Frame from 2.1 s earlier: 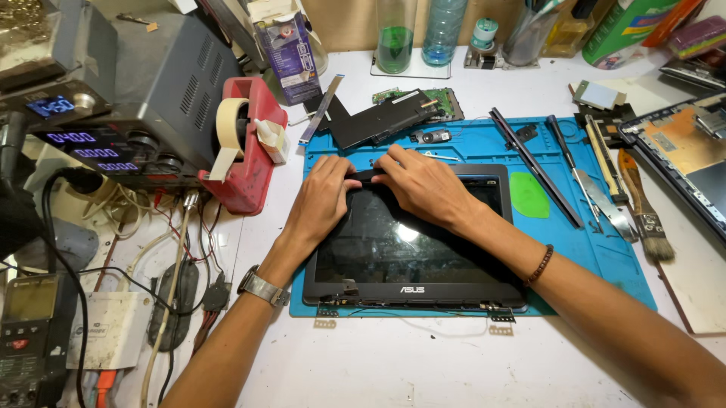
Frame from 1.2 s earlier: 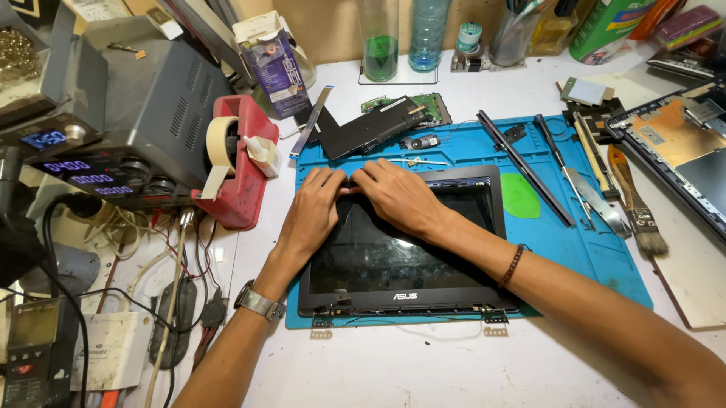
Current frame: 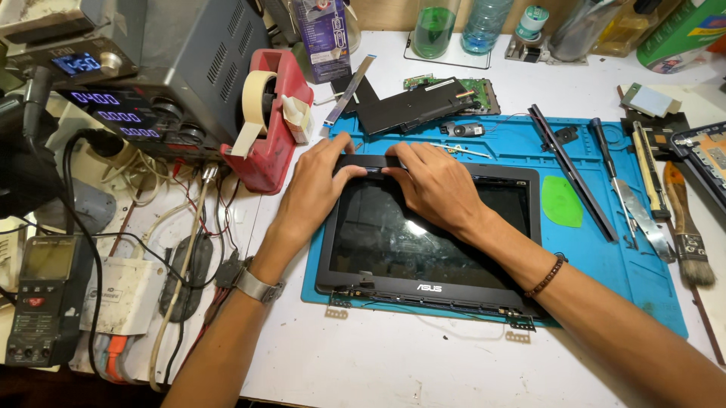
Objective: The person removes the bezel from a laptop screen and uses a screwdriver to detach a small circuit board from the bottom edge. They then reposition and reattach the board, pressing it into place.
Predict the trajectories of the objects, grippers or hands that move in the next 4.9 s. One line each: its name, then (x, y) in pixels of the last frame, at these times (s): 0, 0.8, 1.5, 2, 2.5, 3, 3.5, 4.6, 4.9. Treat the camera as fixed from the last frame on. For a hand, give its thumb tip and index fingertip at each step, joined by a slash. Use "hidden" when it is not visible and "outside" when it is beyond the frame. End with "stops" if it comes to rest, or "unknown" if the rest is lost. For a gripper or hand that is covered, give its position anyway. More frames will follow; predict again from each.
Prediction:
left hand: (366, 166)/(354, 151) (336, 197)/(320, 217) (342, 196)/(321, 211) (339, 189)/(319, 205) (341, 216)/(341, 206) (328, 229)/(336, 226) (327, 231)/(334, 226) (340, 309)/(353, 277) (345, 309)/(350, 279)
right hand: (387, 167)/(390, 155) (387, 166)/(387, 152) (339, 240)/(337, 225) (334, 235)/(339, 230) (335, 258)/(339, 262) (337, 266)/(347, 268) (405, 313)/(398, 269) (396, 317)/(405, 292) (401, 323)/(403, 293)

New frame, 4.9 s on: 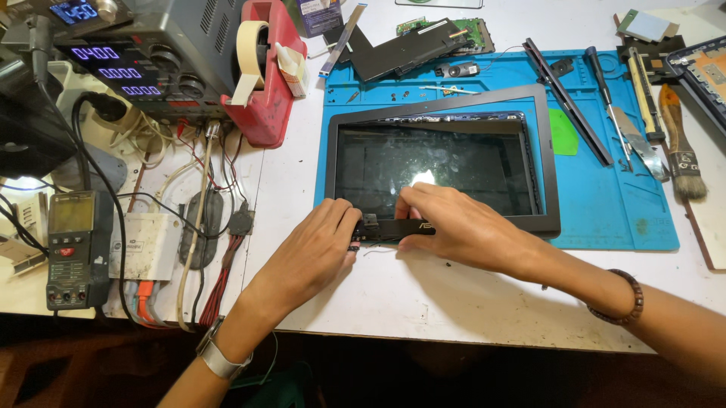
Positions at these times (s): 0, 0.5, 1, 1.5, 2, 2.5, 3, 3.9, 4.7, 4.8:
black ASUS screen bezel: (439, 167) (438, 169) (445, 162) (437, 159) (443, 109) (473, 49) (481, 61) stops
screwdriver with black and blue handle: (609, 107) (609, 107) (609, 107) (609, 107) (609, 107) (609, 107) (609, 107) (618, 108) (712, 135) (691, 169)
left hand: (351, 248)/(354, 221) (357, 253)/(352, 223) (363, 259)/(352, 224) (357, 252)/(355, 227) (370, 253)/(365, 183) (395, 251)/(400, 208) (442, 250)/(446, 216) (507, 243)/(506, 221) (500, 247)/(501, 210) (499, 248)/(498, 208)
right hand: (404, 252)/(405, 226) (411, 233)/(415, 230) (413, 234)/(413, 234) (414, 234)/(417, 233) (420, 193)/(416, 189) (449, 94)/(448, 92) (596, 72)/(609, 60) (603, 82)/(604, 89) (688, 129)/(706, 112) (668, 167)/(720, 134)

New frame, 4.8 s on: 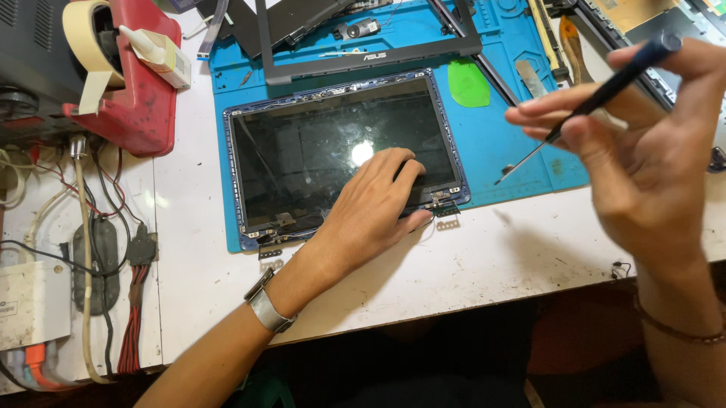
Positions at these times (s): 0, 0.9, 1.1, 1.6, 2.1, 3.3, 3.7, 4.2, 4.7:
screwdriver with black and blue handle: (579, 113) (499, 136) (497, 141) (494, 101) (496, 114) (501, 105) (491, 115) (484, 149) (494, 138)
left hand: (428, 218)/(420, 176) (427, 217)/(419, 179) (427, 217)/(421, 178) (427, 205)/(428, 174) (427, 190)/(434, 180) (419, 176)/(408, 172) (412, 172)/(409, 165) (404, 167)/(416, 161) (429, 192)/(435, 187)
right hand: (561, 112)/(602, 70) (488, 147)/(560, 119) (467, 158)/(553, 122) (493, 145)/(508, 95) (528, 145)/(538, 119) (510, 119)/(570, 68) (491, 138)/(545, 87) (494, 186)/(508, 151) (518, 178)/(555, 124)

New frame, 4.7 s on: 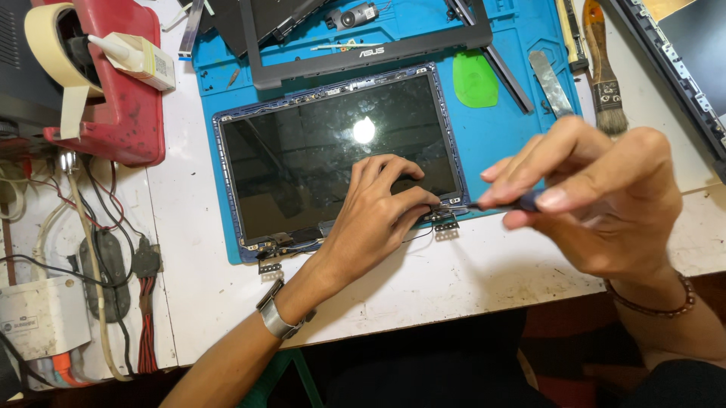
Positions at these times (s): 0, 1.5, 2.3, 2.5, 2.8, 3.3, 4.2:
screwdriver with black and blue handle: (490, 205) (504, 182) (510, 204) (508, 203) (504, 201) (534, 170) (488, 202)
left hand: (428, 207)/(434, 201) (401, 178)/(389, 171) (434, 204)/(432, 197) (436, 205)/(434, 199) (436, 206)/(435, 200) (424, 193)/(419, 186) (410, 185)/(400, 179)
right hand: (516, 231)/(557, 188) (498, 179)/(576, 138) (526, 233)/(573, 191) (536, 218)/(573, 176) (518, 226)/(563, 193) (568, 159)/(650, 134) (482, 213)/(556, 186)

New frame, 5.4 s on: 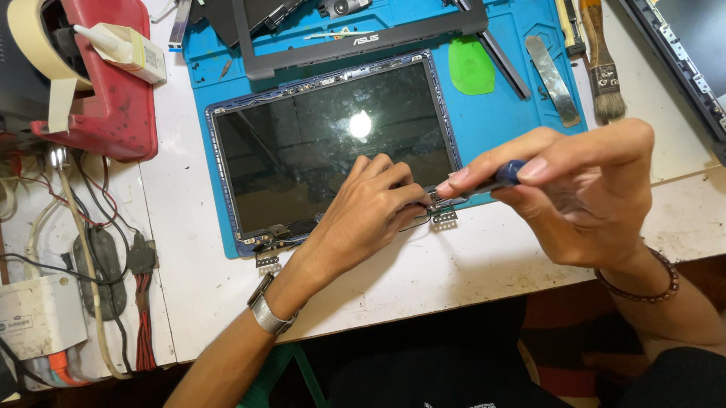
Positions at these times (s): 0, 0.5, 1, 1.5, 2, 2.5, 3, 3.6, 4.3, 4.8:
screwdriver with black and blue handle: (476, 187) (543, 156) (524, 140) (542, 167) stops
small metal hinge bracket: (441, 211) (432, 212) (411, 183) (423, 194) (424, 188) (351, 127) (380, 152) stops
thin black wire: (408, 227) hidden hidden hidden (443, 213) (461, 251) (429, 269) (440, 219) (438, 207) (435, 207)
left hand: (427, 211)/(426, 202) (426, 201)/(419, 200) (401, 168)/(399, 177) (414, 178)/(413, 186) (414, 174)/(413, 182) (336, 121)/(339, 129) (364, 146)/(361, 149) (436, 226)/(440, 217) (432, 200)/(424, 203) (428, 201)/(420, 205)
right hand: (497, 186)/(544, 161) (587, 140)/(648, 97) (500, 134)/(495, 108) (461, 195)/(464, 172) (455, 212)/(460, 205) (475, 226)/(481, 217) (461, 230)/(462, 224) (470, 226)/(456, 225) (505, 207)/(470, 184) (505, 197)/(467, 188)

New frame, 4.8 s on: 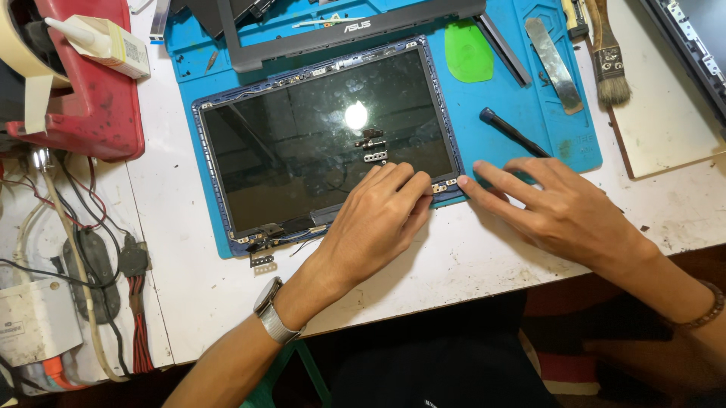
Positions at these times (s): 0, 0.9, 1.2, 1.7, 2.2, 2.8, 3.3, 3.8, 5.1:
left hand: (427, 195)/(419, 199) (433, 189)/(423, 197) (436, 193)/(423, 198) (430, 197)/(420, 196) (422, 204)/(417, 206) (433, 199)/(425, 199) (430, 201)/(424, 199) (432, 199)/(422, 199) (428, 212)/(423, 203)
right hand: (506, 189)/(467, 180) (502, 205)/(463, 192) (496, 206)/(458, 194) (476, 216)/(449, 196) (474, 214)/(447, 194) (475, 213)/(452, 191) (473, 214)/(450, 194) stops

